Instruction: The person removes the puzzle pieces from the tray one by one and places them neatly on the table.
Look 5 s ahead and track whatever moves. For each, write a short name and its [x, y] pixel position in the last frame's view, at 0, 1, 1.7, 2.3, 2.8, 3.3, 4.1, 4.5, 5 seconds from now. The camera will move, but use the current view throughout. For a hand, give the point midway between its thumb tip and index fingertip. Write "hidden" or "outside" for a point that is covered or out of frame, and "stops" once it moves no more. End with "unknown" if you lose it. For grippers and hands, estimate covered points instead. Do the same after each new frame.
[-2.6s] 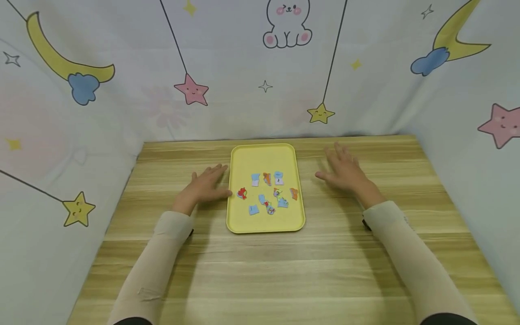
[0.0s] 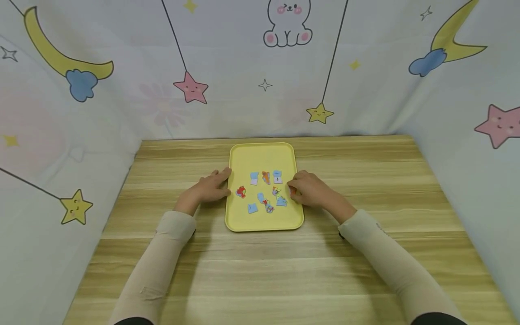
small orange puzzle piece: hidden [305, 174] [319, 171] [321, 173] hidden hidden hidden [323, 174] [323, 174]
right hand: [286, 193] [298, 176] [312, 173] [315, 173] [306, 172] [295, 173] [285, 181] [280, 186] [274, 193]

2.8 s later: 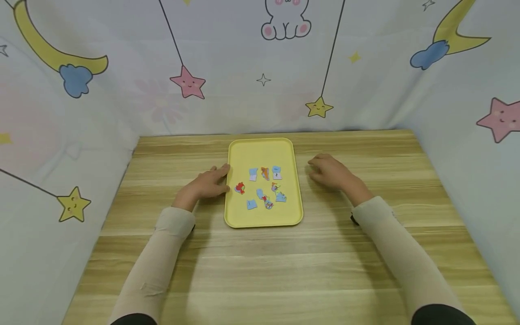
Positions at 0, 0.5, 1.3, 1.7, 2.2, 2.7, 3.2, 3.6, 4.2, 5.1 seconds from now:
right hand: [305, 168] [294, 169] [284, 177] [279, 182] [273, 189] [271, 192] [270, 193] [270, 193] [270, 193] [273, 189]

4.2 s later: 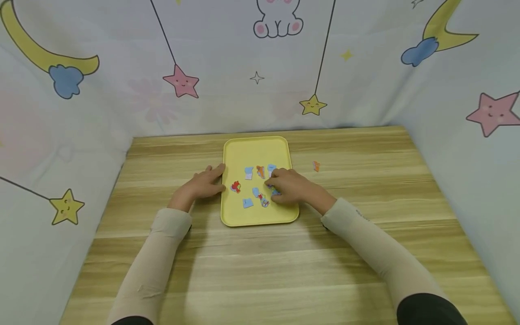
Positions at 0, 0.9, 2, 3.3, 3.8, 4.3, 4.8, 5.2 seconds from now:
long blue and yellow cartoon puzzle piece: [274, 190] [277, 187] [287, 180] [310, 170] [319, 168] [325, 167] stops
right hand: [266, 191] [268, 187] [278, 180] [301, 167] [310, 166] [316, 166] stops

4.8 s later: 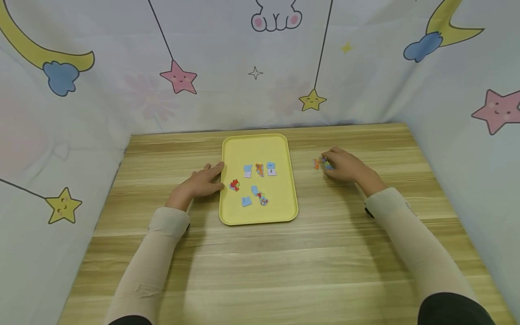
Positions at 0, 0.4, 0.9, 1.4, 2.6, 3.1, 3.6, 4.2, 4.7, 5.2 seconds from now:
right hand: [318, 163] [318, 164] [315, 162] [303, 160] [275, 164] [268, 166] [263, 168] stops

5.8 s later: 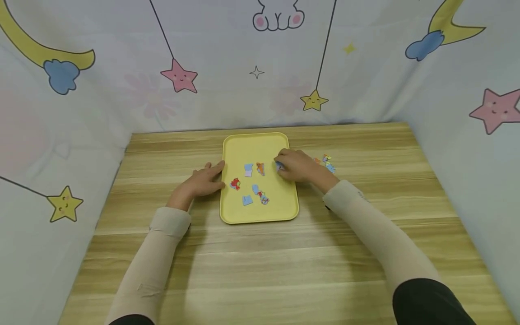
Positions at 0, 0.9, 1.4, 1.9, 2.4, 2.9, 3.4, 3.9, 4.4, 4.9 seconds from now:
blue and white puzzle piece with a dark mark: [279, 166] [293, 162] [304, 160] [315, 159] [325, 158] [333, 159] [338, 159] stops
right hand: [272, 165] [285, 162] [296, 160] [306, 158] [315, 158] [324, 158] [329, 159] [331, 159] [327, 158] [315, 157]

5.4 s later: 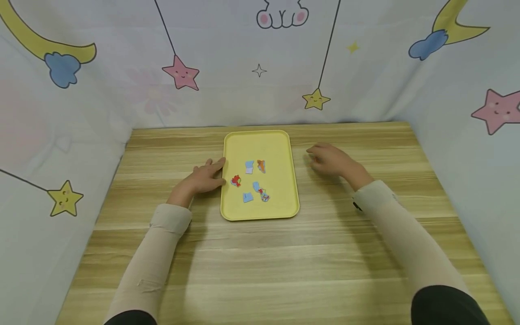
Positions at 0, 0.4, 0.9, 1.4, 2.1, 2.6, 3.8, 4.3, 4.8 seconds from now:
tapered orange and red puzzle piece: [262, 165] [262, 165] [262, 165] [262, 165] [262, 165] [261, 166] [272, 163] [282, 158] [293, 155]
right hand: [304, 157] [291, 155] [276, 158] [263, 161] [256, 168] [256, 169] [269, 165] [278, 162] [288, 160]

